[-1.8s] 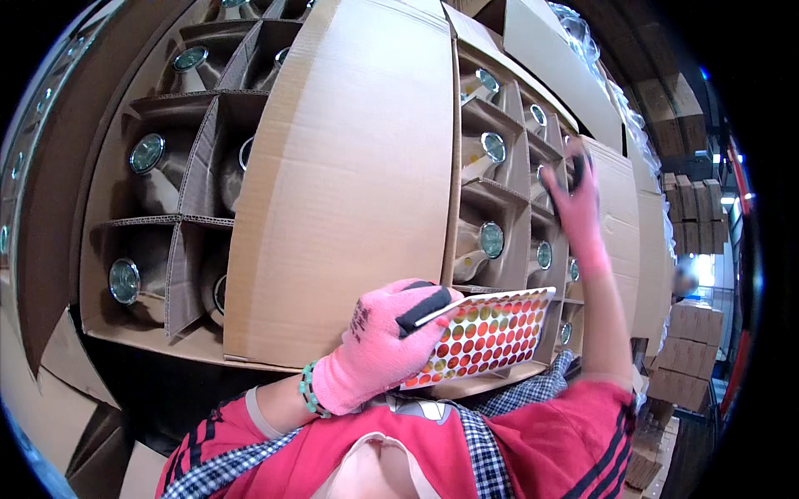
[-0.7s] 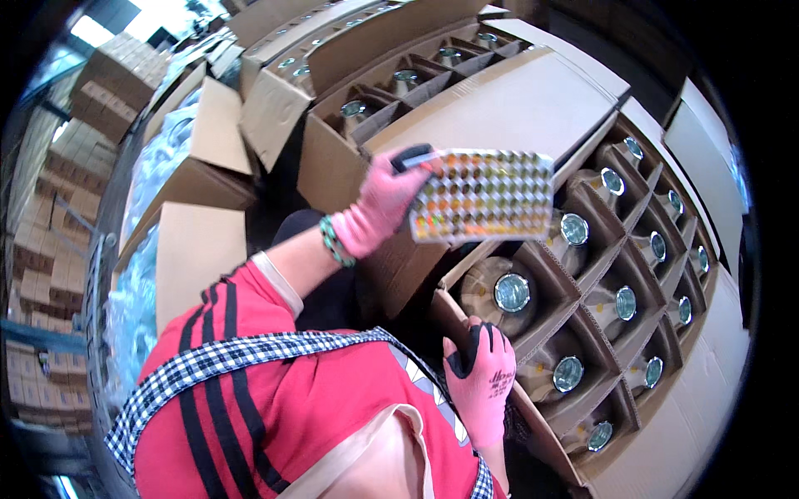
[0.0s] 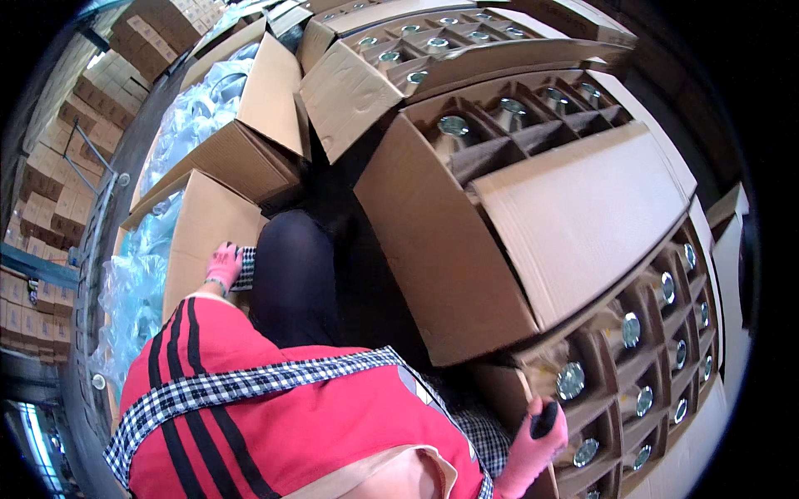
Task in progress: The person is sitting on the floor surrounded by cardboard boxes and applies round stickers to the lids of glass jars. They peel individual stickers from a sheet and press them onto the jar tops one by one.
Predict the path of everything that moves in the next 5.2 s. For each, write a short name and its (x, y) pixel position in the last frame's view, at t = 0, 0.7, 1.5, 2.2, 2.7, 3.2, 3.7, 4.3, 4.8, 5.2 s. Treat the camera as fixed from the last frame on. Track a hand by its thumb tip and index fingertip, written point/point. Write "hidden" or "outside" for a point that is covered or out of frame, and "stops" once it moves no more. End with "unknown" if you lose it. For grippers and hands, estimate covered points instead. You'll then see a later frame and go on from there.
sheet of round gold stickers: (246, 268) (322, 121) (327, 91) (409, 137) (411, 138) (413, 110) (493, 179) (448, 144) (451, 165) (442, 168)
cardboard box flap with ragged edge: (512, 60) (512, 60) (512, 60) (448, 50) (458, 49) (446, 70) stops
cardboard box flap with tape strip: (587, 218) (587, 218) (587, 218) (588, 188) (662, 290) (637, 327) (638, 294) stops
left hand: (242, 252)/(235, 249) (293, 105)/(294, 102) (309, 91)/(312, 91) (406, 119)/(411, 116) (405, 106)/(407, 107) (394, 71)/(412, 81) (464, 129)/(477, 136) (441, 126)/(452, 129) (448, 145)/(460, 143) (440, 148)/(453, 145)
right hand: (536, 404)/(544, 406) (456, 241)/(487, 217) (457, 165)/(493, 162) (468, 192)/(491, 179) (623, 378)/(648, 381) (567, 391)/(593, 416) (564, 334)/(596, 349) (469, 165)/(490, 165) (480, 194)/(489, 195) (482, 206)/(495, 196)

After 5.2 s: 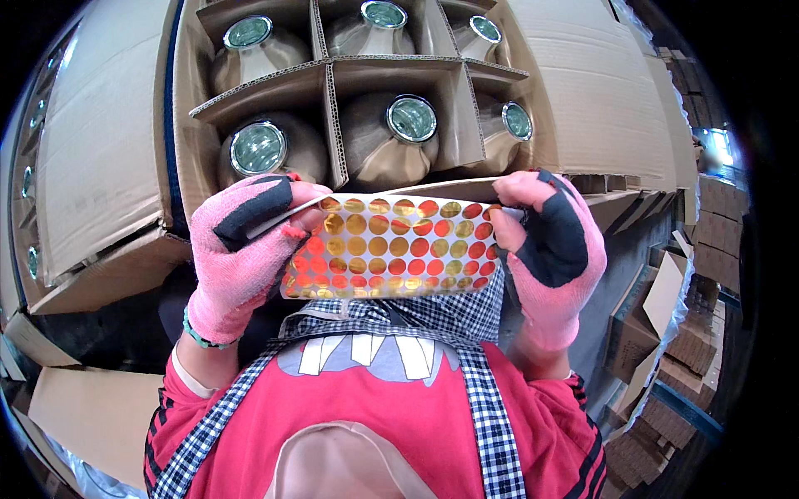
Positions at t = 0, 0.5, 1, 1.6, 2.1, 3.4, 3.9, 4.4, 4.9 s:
sheet of round gold stickers: (393, 246) (392, 246) (392, 270) (380, 256) (377, 263) (358, 248) (429, 310) (410, 284) (362, 209)
round gold sticker: hidden (488, 216) (496, 145) (476, 149) (476, 149) hidden hidden hidden hidden
round gold sticker: hidden hidden hidden hidden (475, 216) (365, 155) stops
round gold sticker: hidden hidden hidden hidden hidden hidden (258, 199) (241, 198) hidden
left hand: (320, 225)/(319, 195) (325, 223)/(327, 193) (335, 244)/(352, 218) (324, 230)/(329, 206) (324, 237)/(329, 214) (310, 226)/(317, 199) (397, 309)/(415, 283) (376, 290)/(388, 259) (307, 223)/(310, 190)
right hand: (498, 214)/(514, 193) (494, 231)/(507, 222) (504, 140)/(506, 133) (470, 241)/(484, 202) (489, 229)/(503, 217) (453, 222)/(458, 205) (279, 172)/(275, 165) (246, 159)/(222, 135) (460, 186)/(471, 161)

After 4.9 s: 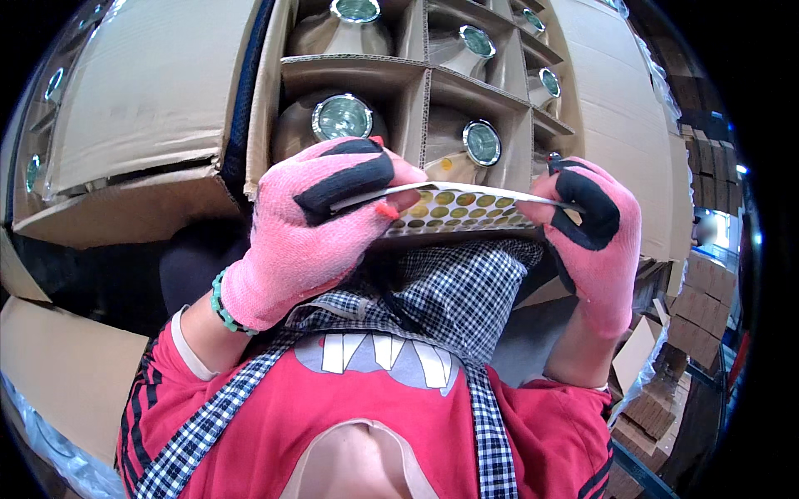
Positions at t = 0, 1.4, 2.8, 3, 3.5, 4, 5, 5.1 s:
sheet of round gold stickers: (449, 210) (449, 227) (435, 224) (438, 220) (435, 217) (433, 216) (451, 221) (443, 210)
round gold sticker: hidden hidden hidden hidden hidden (481, 169) (466, 45) (444, 59)
left hand: (396, 208)/(412, 177) (389, 184)/(398, 161) (393, 178)/(405, 159) (401, 183)/(400, 158) (402, 181)/(401, 156) (399, 170)/(399, 145) (414, 175)/(413, 151) (401, 170)/(401, 146)
right hand: (529, 214)/(544, 196) (568, 93)/(574, 93) (499, 196)/(504, 170) (496, 185)/(508, 169) (497, 190)/(510, 173) (502, 186)/(510, 166) (475, 37)/(475, 16) (482, 26)/(490, 11)

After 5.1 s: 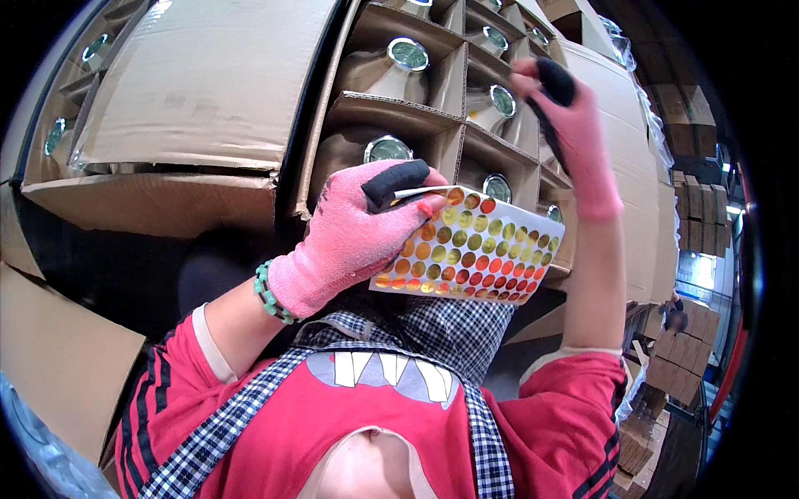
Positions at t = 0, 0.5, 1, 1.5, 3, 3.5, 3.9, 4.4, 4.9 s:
sheet of round gold stickers: (464, 245) (455, 232) (450, 235) (464, 262) (492, 256) (562, 240) (550, 230) (521, 205) (500, 175)
round gold sticker: hidden hidden (487, 190) (383, 79) (362, 78) stops
round gold sticker: hidden hidden hidden hidden hidden hidden hidden (568, 172) (525, 79)
left hand: (435, 207)/(435, 186) (424, 202)/(429, 181) (421, 197)/(423, 176) (434, 229)/(445, 210) (463, 220)/(448, 206) (582, 198)/(552, 186) (557, 190)/(533, 177) (521, 158)/(507, 154) (485, 116)/(473, 126)
right hand: (512, 89)/(519, 74) (506, 207)/(516, 194) (503, 207)/(511, 195) (387, 78)/(399, 65) (517, 229)/(530, 220) (574, 222)/(577, 216) (562, 207)/(573, 202) (548, 185)/(560, 181) (520, 79)/(523, 75)

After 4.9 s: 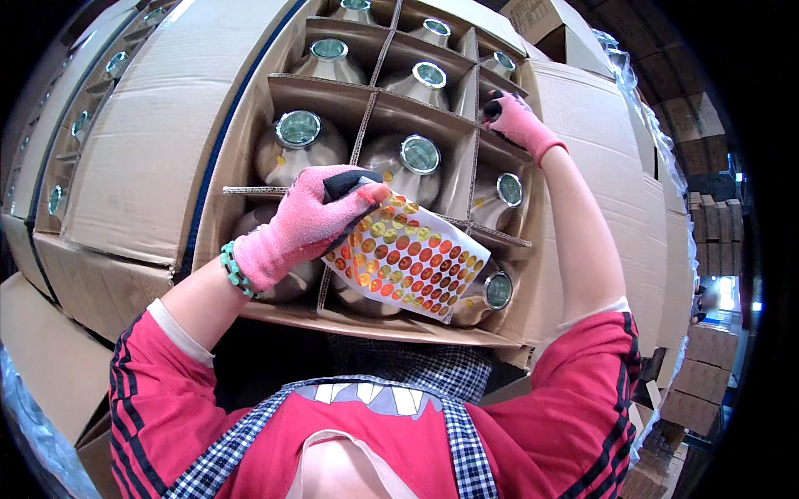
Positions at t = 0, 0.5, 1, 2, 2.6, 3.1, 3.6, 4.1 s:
sheet of round gold stickers: (406, 256) (410, 234) (408, 240) (423, 235) (416, 222) (408, 217) (409, 203) (411, 215)
round gold sticker: hidden hidden (422, 197) (418, 74) (405, 93) stops
round gold sticker: hidden hidden hidden hidden hidden (394, 166) (394, 131) (310, 69)
left hand: (382, 192)/(379, 202) (367, 174)/(373, 174) (387, 205)/(388, 188) (393, 197)/(393, 189) (389, 185)/(388, 180) (372, 172)/(381, 167) (357, 154)/(373, 168) (377, 172)/(382, 178)
right hand: (488, 122)/(493, 116) (504, 93)/(511, 78) (440, 204)/(448, 190) (425, 74)/(428, 63) (418, 61)/(422, 47) (407, 176)/(408, 154) (400, 135)/(403, 123) (319, 68)/(319, 60)

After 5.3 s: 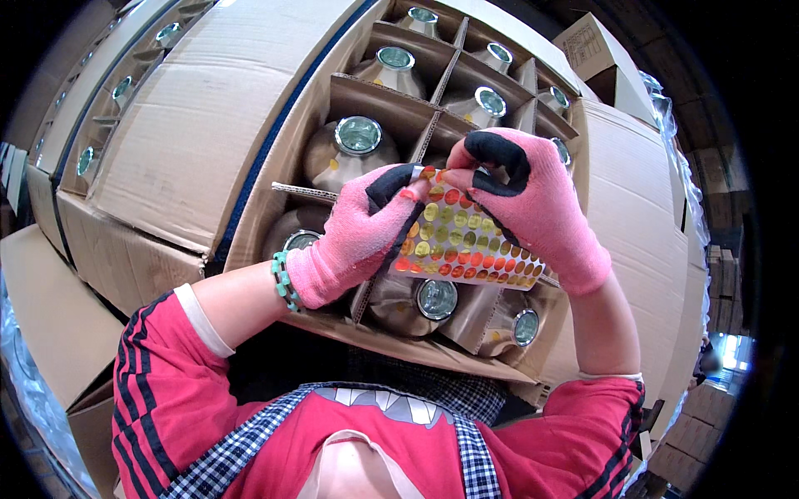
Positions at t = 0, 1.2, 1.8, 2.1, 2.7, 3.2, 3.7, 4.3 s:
sheet of round gold stickers: (462, 233) (472, 242) (472, 241) (466, 235) (455, 237) (468, 232) (471, 231) (476, 221)
round gold sticker: (431, 173) (541, 100) hidden hidden hidden hidden hidden hidden
round gold sticker: hidden (423, 198) (424, 199) (426, 188) (434, 181) (455, 126) (479, 57) hidden
left hand: (425, 188)/(434, 186) (420, 207)/(421, 210) (424, 209)/(423, 208) (424, 202)/(429, 200) (428, 200)/(436, 191) (425, 203)/(432, 200) (433, 212)/(437, 210) (425, 196)/(431, 196)
right hand: (461, 183)/(465, 166) (543, 99)/(550, 95) (556, 88)/(561, 77) (498, 138)/(497, 124) (454, 189)/(456, 176) (473, 132)/(475, 120) (483, 55)/(481, 49) (544, 142)/(544, 128)

